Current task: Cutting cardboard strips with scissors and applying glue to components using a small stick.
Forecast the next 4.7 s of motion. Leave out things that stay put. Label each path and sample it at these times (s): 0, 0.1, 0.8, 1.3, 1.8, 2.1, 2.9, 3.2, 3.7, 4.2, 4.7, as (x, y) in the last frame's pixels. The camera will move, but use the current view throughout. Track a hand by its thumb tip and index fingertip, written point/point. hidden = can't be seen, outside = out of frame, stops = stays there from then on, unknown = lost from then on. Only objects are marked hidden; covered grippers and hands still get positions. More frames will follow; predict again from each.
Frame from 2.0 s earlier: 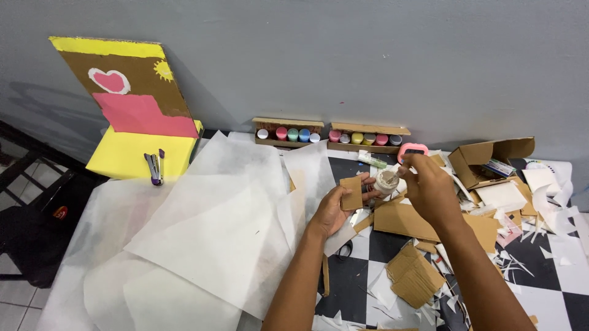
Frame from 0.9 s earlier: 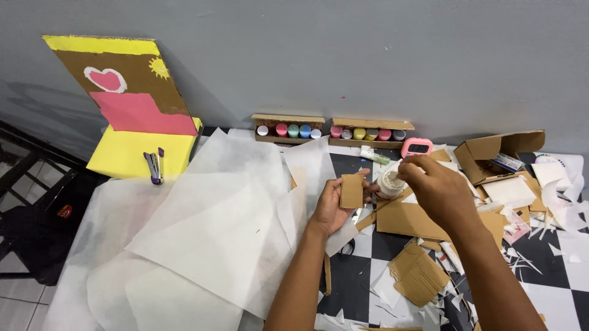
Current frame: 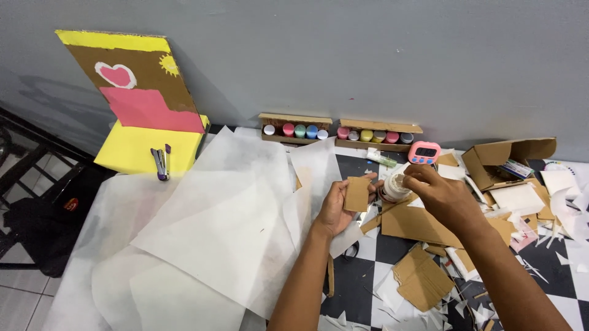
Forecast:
small glue-coated applicator stick: hidden hidden hidden hidden (412, 177) (424, 173) (408, 192) (394, 207) (387, 210) (387, 210) (394, 206)
right hand: (418, 181)/(407, 186) (417, 183)/(409, 187) (421, 185)/(415, 186) (420, 188)/(410, 189) (421, 172)/(418, 173) (435, 163)/(436, 165) (440, 196)/(436, 192) (421, 216)/(421, 208) (413, 223)/(411, 211) (414, 223)/(411, 212) (419, 220)/(416, 211)

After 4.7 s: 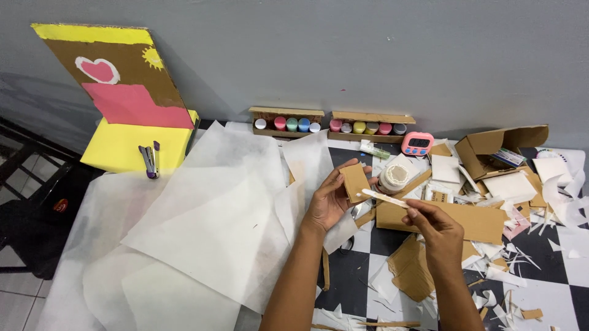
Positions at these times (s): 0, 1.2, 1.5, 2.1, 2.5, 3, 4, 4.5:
small glue-coated applicator stick: (386, 199) (380, 196) (373, 189) (368, 198) (371, 198) (375, 200) (374, 201) (423, 174)
right hand: (410, 212)/(408, 203) (402, 212)/(400, 213) (392, 209)/(393, 205) (387, 221)/(388, 216) (388, 218)/(391, 211) (392, 225)/(393, 218) (390, 220)/(387, 218) (447, 175)/(448, 171)

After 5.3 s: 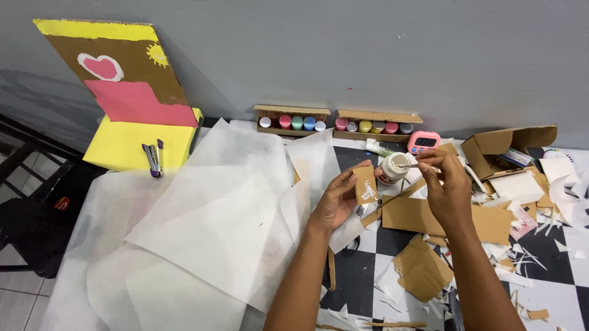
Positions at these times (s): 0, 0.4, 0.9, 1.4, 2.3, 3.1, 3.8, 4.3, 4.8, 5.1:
small glue-coated applicator stick: (410, 165) (404, 162) (401, 170) (401, 172) (399, 175) (400, 179) (400, 179) (402, 179) (405, 178) (408, 178)
small white glue jar: (393, 167) (394, 168) (391, 180) (392, 181) (390, 185) stops
right hand: (422, 161)/(424, 164) (412, 161)/(413, 160) (411, 168)/(414, 169) (410, 171)/(417, 177) (412, 174)/(413, 177) (418, 179)/(419, 181) (419, 181)/(420, 181) (420, 179)/(420, 180) (428, 174)/(426, 177) (431, 176)/(429, 179)

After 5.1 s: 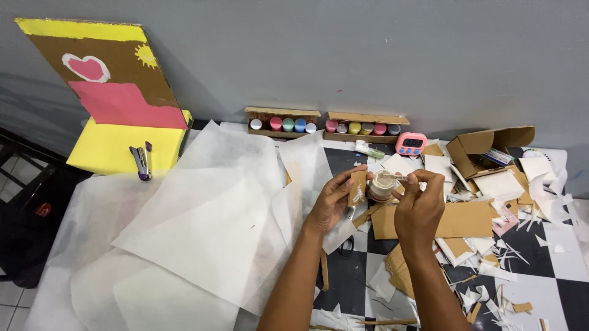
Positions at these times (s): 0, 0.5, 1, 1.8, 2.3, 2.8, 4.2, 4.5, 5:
small rectangular cardboard piece: (357, 188) (359, 189) (359, 188) (365, 184) (364, 185) (358, 184) (368, 188) (365, 186) (348, 168)
small glue-coated applicator stick: (395, 177) (400, 173) (396, 169) (393, 171) (403, 171) (415, 171) (400, 175) (401, 172) (394, 159)
small white glue jar: (382, 187) (385, 183) (386, 181) (384, 183) (384, 186) (385, 182) (387, 186) (384, 182) (373, 167)
left hand: (353, 180)/(365, 165) (357, 180)/(367, 165) (357, 179)/(367, 164) (364, 174)/(373, 159) (360, 176)/(369, 162) (351, 174)/(360, 161) (365, 179)/(373, 164) (361, 178)/(368, 162) (340, 161)/(342, 144)
right hand: (417, 176)/(415, 178) (423, 175)/(422, 178) (417, 171)/(417, 173) (415, 170)/(413, 174) (433, 165)/(428, 168) (444, 167)/(443, 172) (427, 164)/(423, 167) (429, 161)/(425, 163) (425, 151)/(422, 152)

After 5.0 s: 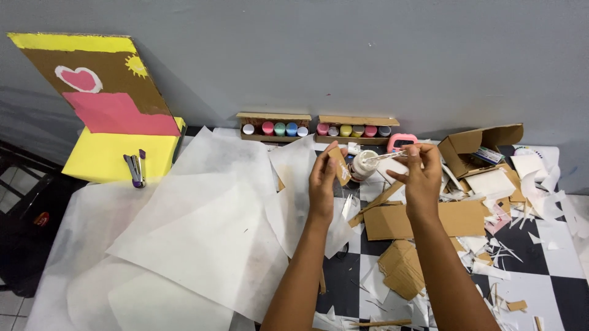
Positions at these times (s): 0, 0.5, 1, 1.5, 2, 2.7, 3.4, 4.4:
small rectangular cardboard piece: (340, 166) (342, 186) (346, 190) (347, 191) (347, 191) (349, 194) (347, 191) (348, 185)
small glue-coated applicator stick: (386, 156) (374, 182) (368, 189) (369, 191) (368, 201) (373, 190) (370, 199) (373, 207)
left hand: (331, 160)/(333, 143) (327, 177)/(344, 167) (334, 177)/(352, 173) (336, 179)/(349, 174) (336, 179)/(348, 168) (337, 183)/(352, 173) (335, 180)/(351, 169) (336, 188)/(340, 165)
right hand: (415, 147)/(413, 149) (399, 195)/(400, 188) (391, 201)/(390, 196) (394, 204)/(393, 197) (387, 210)/(386, 204) (397, 200)/(396, 194) (390, 207)/(388, 201) (390, 220)/(390, 218)

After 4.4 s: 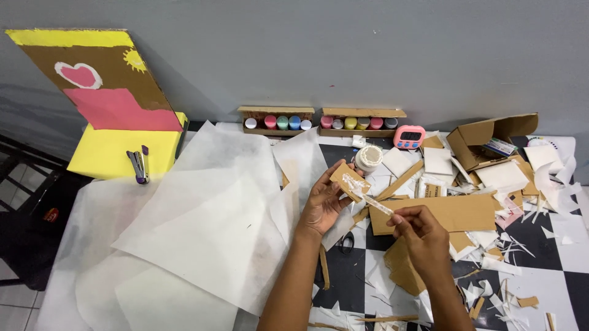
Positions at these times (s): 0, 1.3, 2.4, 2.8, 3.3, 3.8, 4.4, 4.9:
small rectangular cardboard piece: (351, 182) (348, 182) (352, 185) (352, 185) (352, 186) (354, 188) (358, 192) (357, 197)
left hand: (338, 185)/(342, 162) (337, 185)/(341, 162) (341, 189)/(346, 165) (340, 188)/(344, 164) (342, 189)/(347, 165) (342, 191)/(348, 166) (349, 193)/(356, 171) (349, 187)/(362, 174)
right hand: (395, 219)/(394, 216) (402, 218)/(404, 214) (397, 216)/(398, 214) (400, 217)/(403, 215) (402, 215)/(406, 213) (399, 212)/(401, 213) (402, 213)/(403, 212) (407, 217)/(406, 217)

